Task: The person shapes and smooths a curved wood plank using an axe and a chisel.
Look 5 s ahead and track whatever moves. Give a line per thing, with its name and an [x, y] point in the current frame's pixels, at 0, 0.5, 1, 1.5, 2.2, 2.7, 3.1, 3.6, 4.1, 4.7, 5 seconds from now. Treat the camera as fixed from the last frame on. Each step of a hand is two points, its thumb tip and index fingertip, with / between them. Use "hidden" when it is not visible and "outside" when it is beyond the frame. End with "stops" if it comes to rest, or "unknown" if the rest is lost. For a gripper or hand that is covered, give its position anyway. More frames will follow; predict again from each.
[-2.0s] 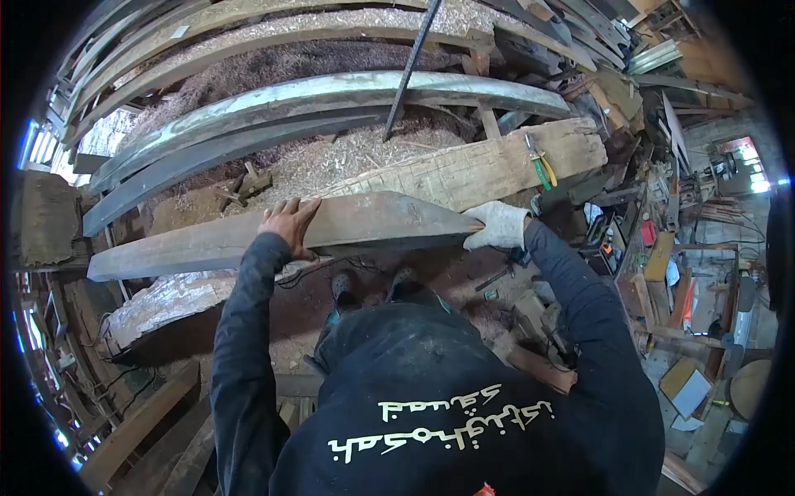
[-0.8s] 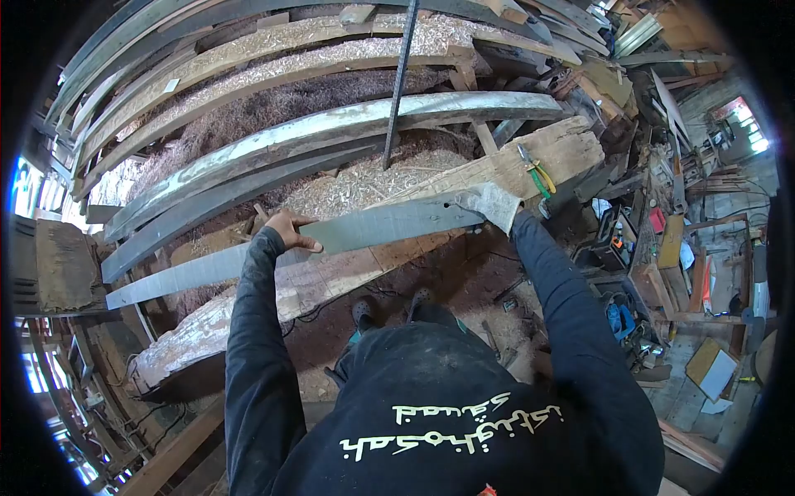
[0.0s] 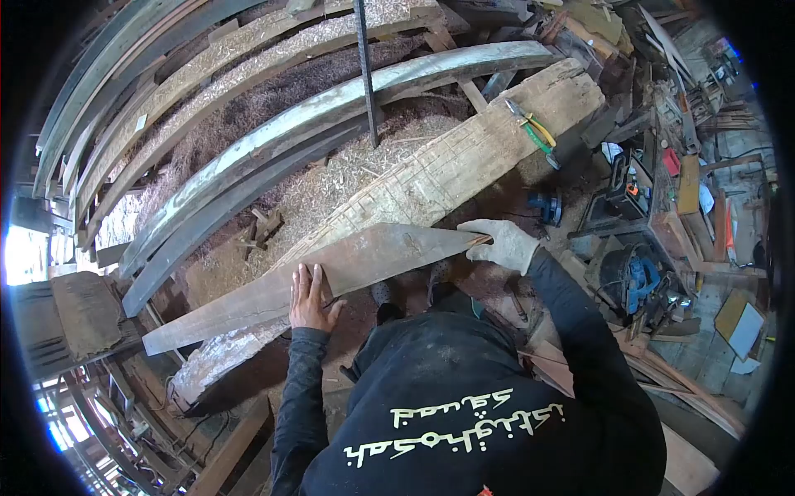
curved wooden plank with a tapered end: [311, 280] [266, 294] [288, 288] [301, 293] [344, 291] [386, 275] [401, 265] [393, 284] [392, 278] [391, 268] [379, 273]
axe with a wooden handle: [518, 306] [518, 306] [518, 306] [518, 306] [518, 306] [518, 306] [518, 306] [514, 301] [502, 307] [507, 292] [517, 274]
left hand: [338, 303]/[315, 264] [323, 305]/[292, 249] [327, 309]/[299, 253] [332, 316]/[293, 294] [390, 307]/[365, 249] [409, 284]/[399, 242] [406, 286]/[394, 244] [399, 272]/[384, 242] [403, 259]/[390, 238] [406, 282]/[391, 242] [412, 283]/[396, 242]
right hand: [471, 256]/[465, 226] [433, 255]/[421, 236] [439, 256]/[435, 230] [449, 260]/[432, 217] [492, 267]/[514, 244] [488, 346]/[491, 348] [486, 328]/[488, 326] [516, 301]/[528, 294] [501, 297]/[503, 299] [504, 287]/[503, 287] [510, 278]/[515, 276]

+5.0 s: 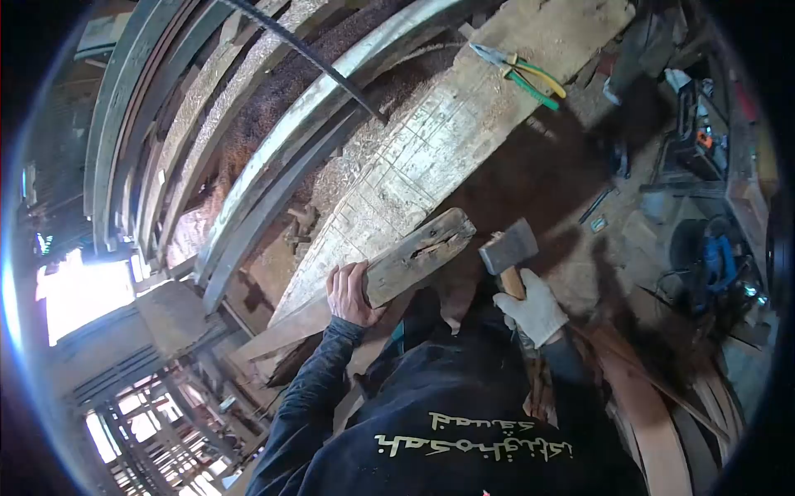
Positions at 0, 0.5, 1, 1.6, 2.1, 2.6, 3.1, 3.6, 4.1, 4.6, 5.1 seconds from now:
curved wooden plank with a tapered end: [348, 295] [348, 296] [365, 275] [344, 277] [347, 294] [348, 295] [356, 280] [351, 295] stops
axe with a wooden handle: [515, 288] [410, 306] [503, 298] [621, 300] [613, 290] [584, 306] [643, 395] [721, 326] [738, 352] [590, 404] [526, 394]
hammer-shaped metal chisel: hidden hidden hidden hidden hidden hidden hidden hidden hidden [520, 322] [368, 228]
left hand: [390, 298]/[363, 261] [384, 302]/[360, 265] [387, 304]/[360, 262] [376, 295]/[351, 261] [390, 301]/[363, 267] [389, 302]/[365, 267] [399, 289]/[355, 250] [466, 304]/[444, 274] [528, 292]/[524, 259] [527, 332]/[545, 288] [384, 248]/[381, 216]
right hand: [500, 296]/[511, 290] [399, 323]/[419, 304] [485, 309]/[501, 306] [604, 302]/[607, 301] [598, 298]/[605, 289] [567, 318]/[574, 313] [626, 388]/[642, 387] [715, 313]/[717, 319] [742, 342]/[748, 337] [572, 398]/[578, 387] [495, 391]/[519, 384]

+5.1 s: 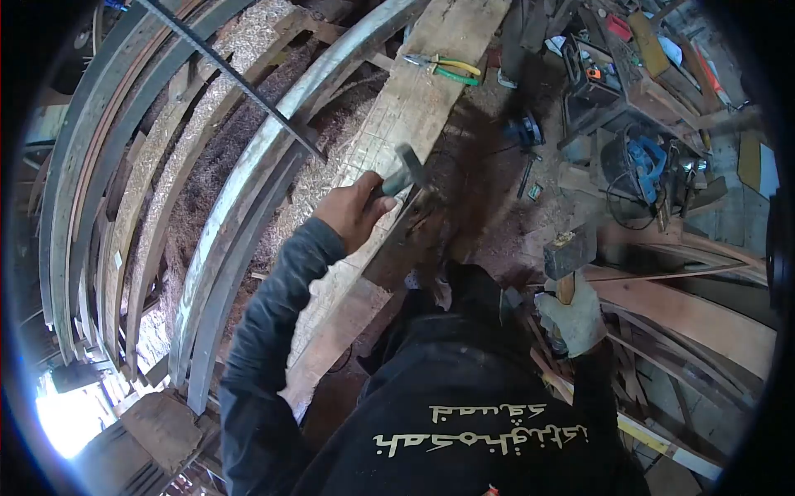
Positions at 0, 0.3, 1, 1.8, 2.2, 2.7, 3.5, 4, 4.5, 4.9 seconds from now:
axe with a wooden handle: [565, 288] [553, 259] [483, 187] [527, 177] [510, 192] [483, 211] [481, 199] [496, 185] [504, 174] [516, 173]
hammer-shaped metal chisel: [373, 196] [366, 205] [376, 189] [377, 175] [381, 189] [382, 191] [376, 188] [376, 192] [377, 188] [379, 185]
left hand: [395, 204]/[379, 186] [401, 213]/[391, 204] [402, 207]/[407, 200] [405, 187]/[408, 182] [401, 204]/[406, 198] [406, 209]/[410, 205] [393, 202]/[399, 196] [395, 204]/[402, 198] [398, 203]/[404, 198] [401, 201]/[406, 196]
right hand: [538, 302]/[553, 288] [523, 271]/[546, 259] [476, 190]/[489, 184] [509, 183]/[518, 181] [492, 201]/[507, 195] [480, 219]/[488, 211] [473, 206]/[485, 198] [480, 194]/[499, 184] [490, 179]/[497, 180] [504, 179]/[512, 169]

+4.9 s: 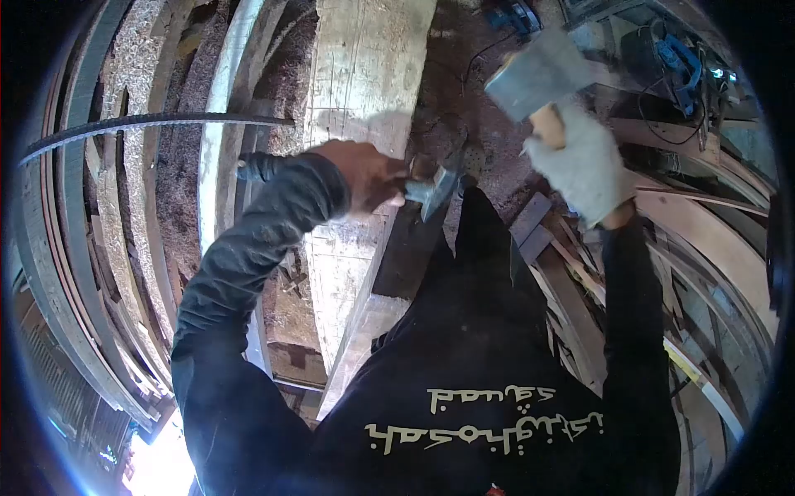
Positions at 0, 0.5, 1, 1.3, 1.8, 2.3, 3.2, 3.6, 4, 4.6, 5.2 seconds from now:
axe with a wooden handle: [549, 129] [500, 180] [501, 193] [591, 136] [530, 180] [513, 147] [534, 145] [510, 200] [513, 160] [478, 178] [450, 251]
hammer-shaped metal chisel: [358, 182] [358, 183] [359, 193] [367, 219] [343, 218] [345, 197] [347, 192] [336, 210] [341, 198] [347, 194] [332, 298]
left hand: [394, 198]/[399, 183] [392, 200]/[398, 184] [388, 202]/[392, 183] [405, 238]/[407, 214] [379, 221]/[376, 201] [381, 205]/[381, 188] [374, 203]/[384, 186] [369, 221]/[372, 201] [371, 204]/[378, 193] [376, 203]/[383, 193] [363, 311]/[339, 288]
right hand: [534, 141]/[542, 122] [499, 184]/[513, 170] [503, 191]/[504, 172] [568, 156]/[571, 135] [512, 199]/[526, 177] [495, 168]/[514, 138] [522, 158]/[528, 141] [491, 222]/[504, 183] [491, 181]/[503, 161] [479, 166]/[481, 154] [448, 265]/[455, 239]

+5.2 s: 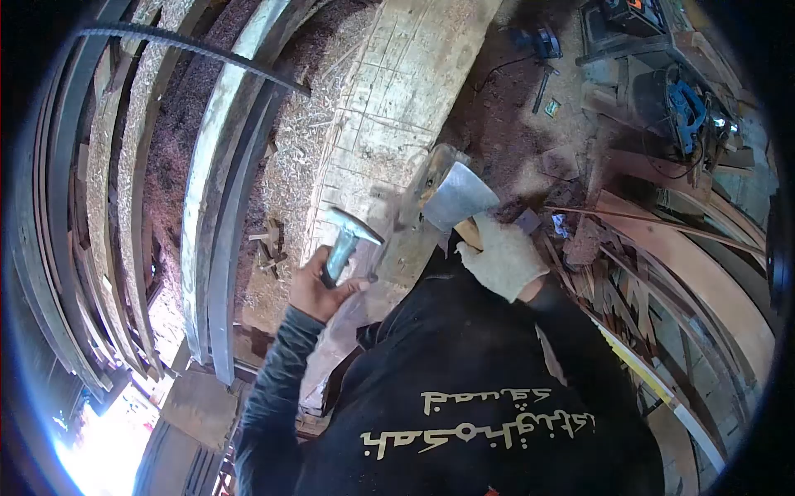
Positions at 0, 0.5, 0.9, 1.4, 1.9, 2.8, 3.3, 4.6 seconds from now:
curved wooden plank with a tapered end: [366, 291] [374, 302] [379, 300] [379, 304] [379, 300] [376, 303] [376, 308] [359, 319]
axe with a wooden handle: [472, 231] [491, 232] [496, 230] [530, 235] [598, 240] [677, 253] [662, 245] [445, 92]
hammer-shaped metal chisel: [333, 268] [356, 277] [359, 276] [356, 279] [353, 280] [352, 280] [353, 283] [327, 246]
left hand: [367, 286]/[342, 258] [388, 278]/[364, 266] [382, 291]/[364, 274] [381, 291]/[362, 277] [383, 291]/[364, 280] [380, 296]/[365, 278] [380, 294]/[367, 279] [345, 252]/[327, 236]
right hand: [470, 244]/[478, 220] [477, 254]/[489, 235] [486, 243]/[491, 223] [504, 244]/[512, 240] [529, 242]/[547, 242] [600, 247]/[607, 243] [573, 251]/[587, 228] [456, 110]/[441, 84]

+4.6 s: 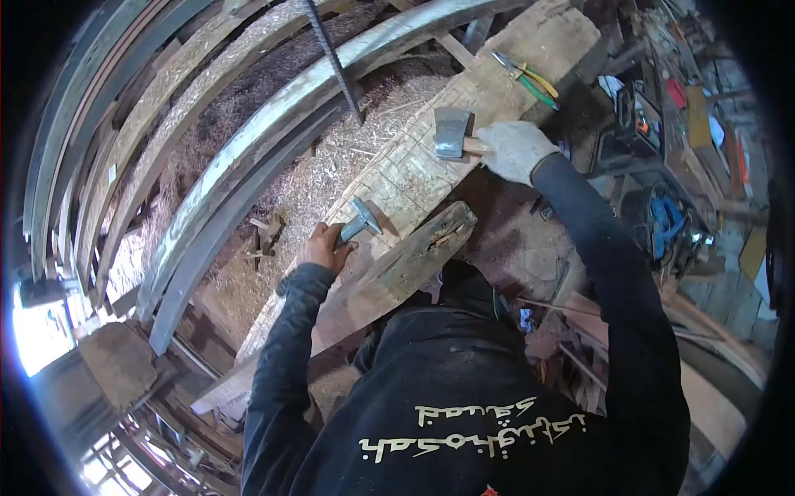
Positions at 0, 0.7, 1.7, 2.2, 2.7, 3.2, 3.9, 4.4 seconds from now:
curved wooden plank with a tapered end: [342, 310] [332, 324] [314, 325] [303, 334] [315, 334] [354, 303] [330, 309] [340, 315]
left hand: [354, 245]/[345, 226] [368, 325]/[313, 326] [368, 309]/[327, 280] [406, 334]/[400, 322] [453, 299]/[445, 281] [423, 330]/[431, 325] [388, 322]/[354, 269] [362, 320]/[329, 290]
right hand: [487, 158]/[483, 138] [452, 248]/[424, 217] [444, 287]/[447, 264] [456, 278]/[450, 257] [466, 281]/[453, 264] [523, 227]/[522, 228] [468, 295]/[459, 263] [459, 264]/[430, 227]

